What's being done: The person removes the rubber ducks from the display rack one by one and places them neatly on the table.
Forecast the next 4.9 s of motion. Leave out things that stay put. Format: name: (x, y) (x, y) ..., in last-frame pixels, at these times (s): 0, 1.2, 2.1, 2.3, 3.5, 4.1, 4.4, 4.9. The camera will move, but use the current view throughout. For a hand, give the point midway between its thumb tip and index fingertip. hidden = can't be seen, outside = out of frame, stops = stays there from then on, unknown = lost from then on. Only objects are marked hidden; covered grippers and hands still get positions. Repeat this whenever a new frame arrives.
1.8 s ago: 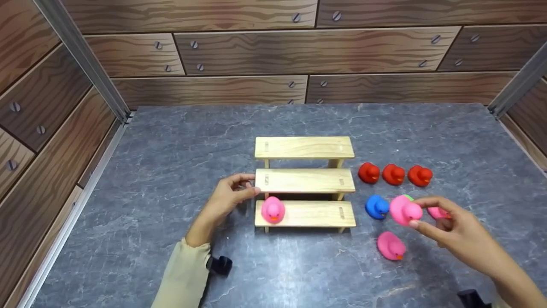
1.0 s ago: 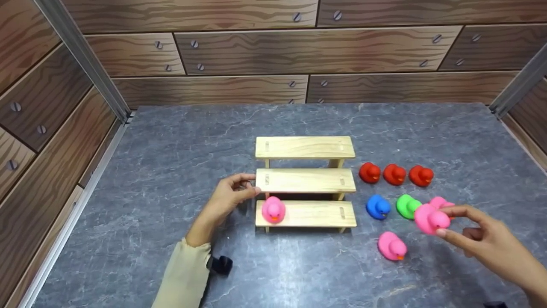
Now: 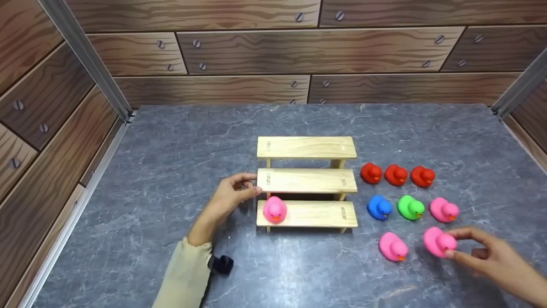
pink rubber duck: (439, 242) (428, 249) stops
right hand: (446, 246) (437, 252) (435, 239) (427, 234) (336, 222) (301, 217) (293, 217) (282, 216)

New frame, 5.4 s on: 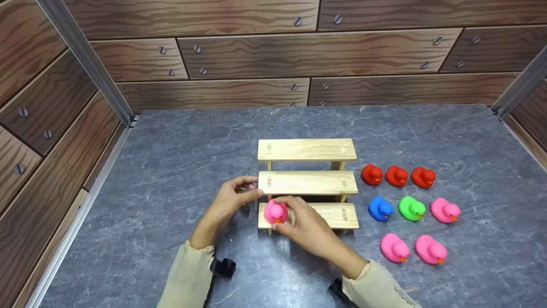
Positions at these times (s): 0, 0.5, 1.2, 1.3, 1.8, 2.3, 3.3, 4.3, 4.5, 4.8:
pink rubber duck: (275, 212) (277, 212) (298, 217) (301, 218) (340, 210) (380, 204) (463, 210) (484, 235) (484, 240) (479, 247)
right hand: (281, 216) (284, 216) (306, 222) (309, 223) (347, 216) (389, 210) (468, 212) (487, 235) (487, 241) (482, 247)

